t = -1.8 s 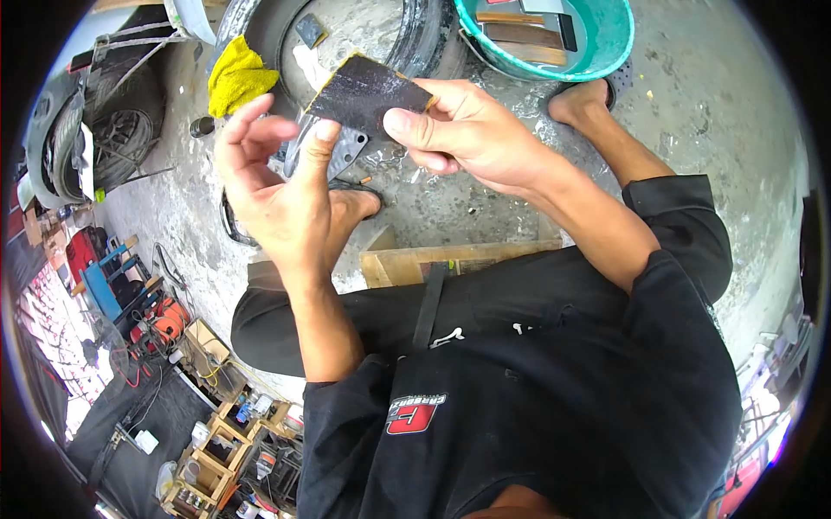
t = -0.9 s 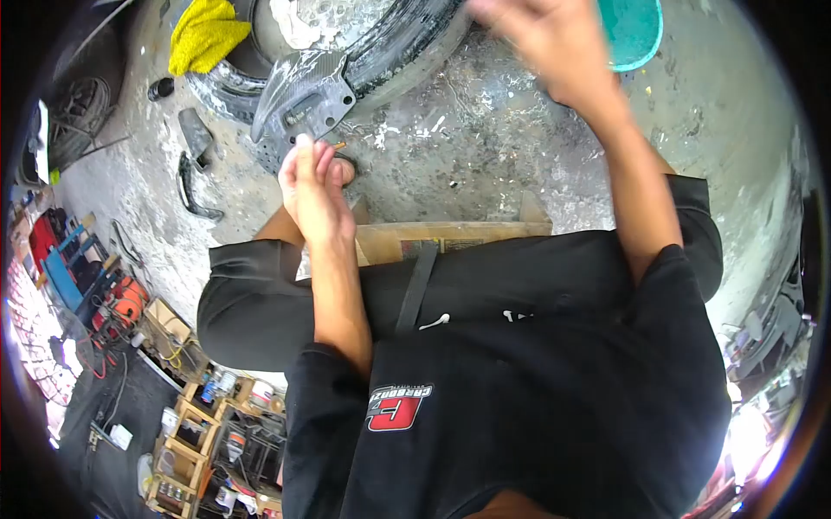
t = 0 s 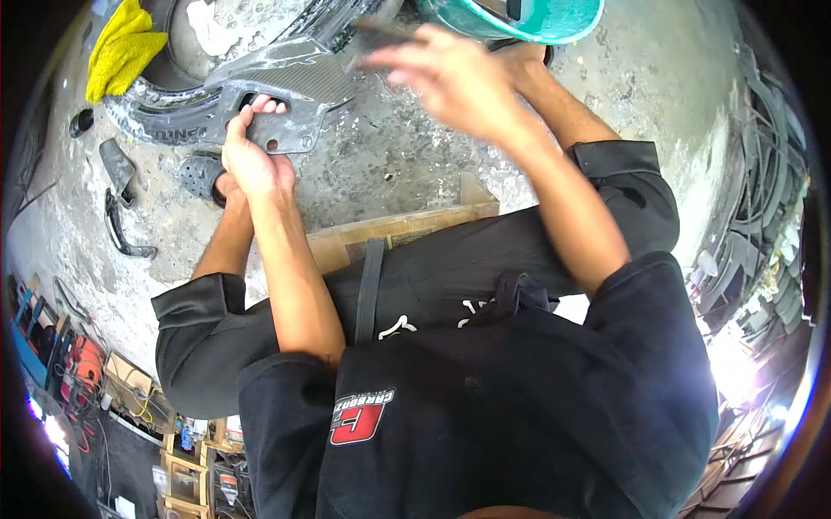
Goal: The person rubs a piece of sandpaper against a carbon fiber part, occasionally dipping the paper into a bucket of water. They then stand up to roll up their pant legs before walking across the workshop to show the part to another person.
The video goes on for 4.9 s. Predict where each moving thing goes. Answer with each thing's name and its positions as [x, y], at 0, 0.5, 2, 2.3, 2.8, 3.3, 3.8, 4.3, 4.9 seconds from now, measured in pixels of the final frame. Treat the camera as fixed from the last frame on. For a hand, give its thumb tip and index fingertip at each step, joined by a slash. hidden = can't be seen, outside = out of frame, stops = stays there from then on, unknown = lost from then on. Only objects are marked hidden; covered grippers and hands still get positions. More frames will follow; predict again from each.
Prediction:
folded dark sandpaper: [380, 39] [374, 73] [318, 95] [304, 97] [273, 103] [288, 119] [252, 86] [296, 105] [290, 108]
carbon fiber part with holes: [282, 93] [282, 114] [249, 134] [228, 145] [203, 154] [197, 159] [212, 149] [220, 145] [208, 148]
left hand: [245, 107]/[256, 95] [214, 113]/[240, 100] [184, 128]/[216, 112] [162, 148]/[195, 125] [166, 158]/[196, 153] [167, 160]/[193, 148] [168, 159]/[192, 151] [175, 155]/[195, 147] [177, 157]/[199, 148]
right hand: [399, 74]/[379, 55] [379, 105]/[362, 86] [316, 127]/[313, 111] [302, 127]/[299, 110] [290, 133]/[275, 125] [295, 139]/[278, 130] [266, 99]/[256, 88] [289, 132]/[296, 122] [283, 130]/[297, 123]

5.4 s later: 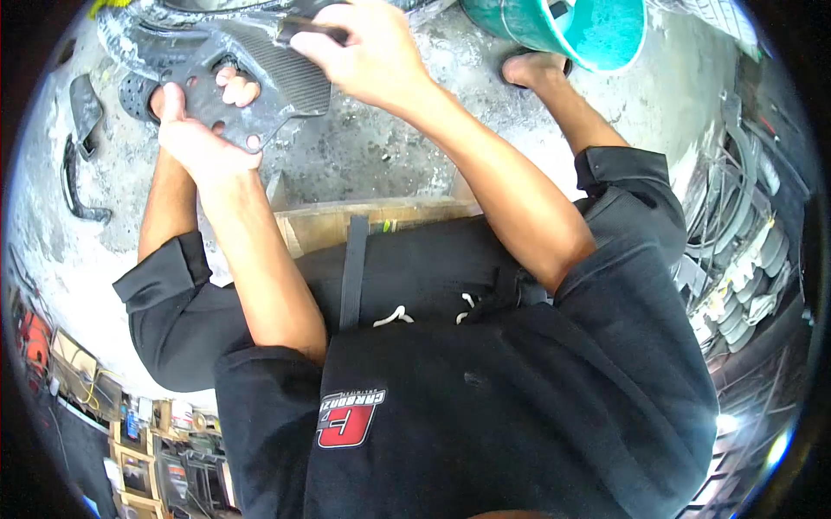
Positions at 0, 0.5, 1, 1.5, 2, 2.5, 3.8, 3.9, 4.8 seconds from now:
folded dark sandpaper: [306, 30] [349, 63] [315, 45] [319, 56] [384, 35] [386, 65] [319, 70] [307, 56] [338, 49]
right hand: [309, 50]/[322, 40] [336, 107]/[335, 84] [332, 89]/[308, 72] [349, 98]/[317, 77] [407, 56]/[384, 28] [400, 79]/[378, 44] [347, 106]/[318, 77] [338, 100]/[312, 70] [398, 106]/[331, 68]

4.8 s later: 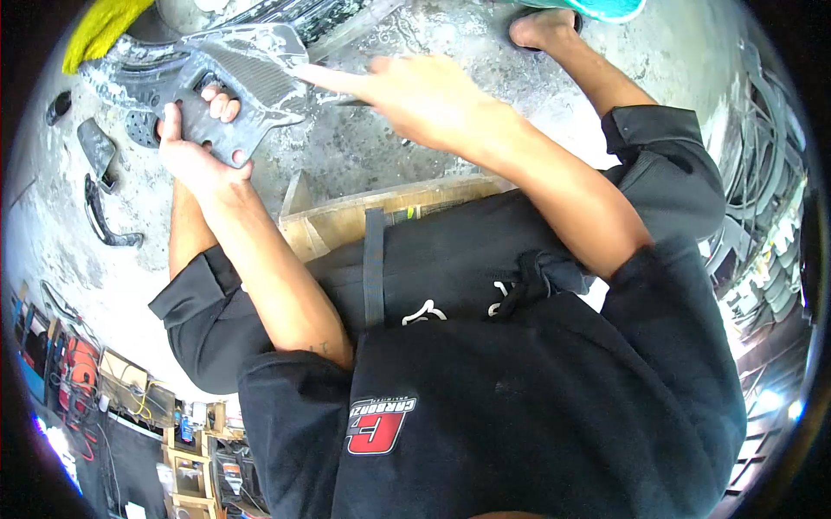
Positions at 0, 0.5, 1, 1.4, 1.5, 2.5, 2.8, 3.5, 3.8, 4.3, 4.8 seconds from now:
folded dark sandpaper: [311, 45] [328, 37] [305, 74] [288, 66] [290, 68] hidden hidden [316, 85] [323, 71] [304, 70] [304, 74]
left hand: [171, 106]/[199, 91] [176, 99]/[201, 85] [171, 96]/[207, 83] [176, 87]/[202, 81] [177, 95]/[208, 87] [178, 97]/[208, 89] [173, 99]/[205, 89] [185, 95]/[211, 87] stops
right hand: [393, 88]/[311, 65] [341, 79]/[331, 56] [337, 102]/[308, 74] [316, 101]/[295, 68] [317, 105]/[298, 74] [389, 84]/[337, 59] [361, 60]/[318, 42] [343, 110]/[307, 82] [351, 98]/[307, 76] [328, 91]/[289, 66] [331, 102]/[300, 77]

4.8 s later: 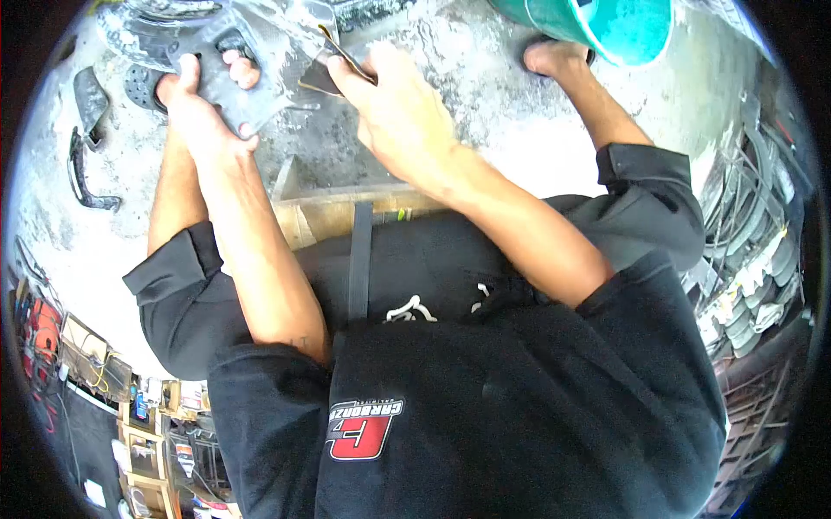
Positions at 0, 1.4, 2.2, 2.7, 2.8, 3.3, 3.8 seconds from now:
folded dark sandpaper: [334, 62] outside [348, 36] [334, 30] [342, 43] [321, 23] [343, 36]
right hand: [354, 96]/[329, 64] [326, 32]/[316, 14] [337, 66]/[344, 60] [330, 59]/[340, 54] [333, 69]/[342, 62] [327, 56]/[334, 51] [331, 58]/[340, 53]

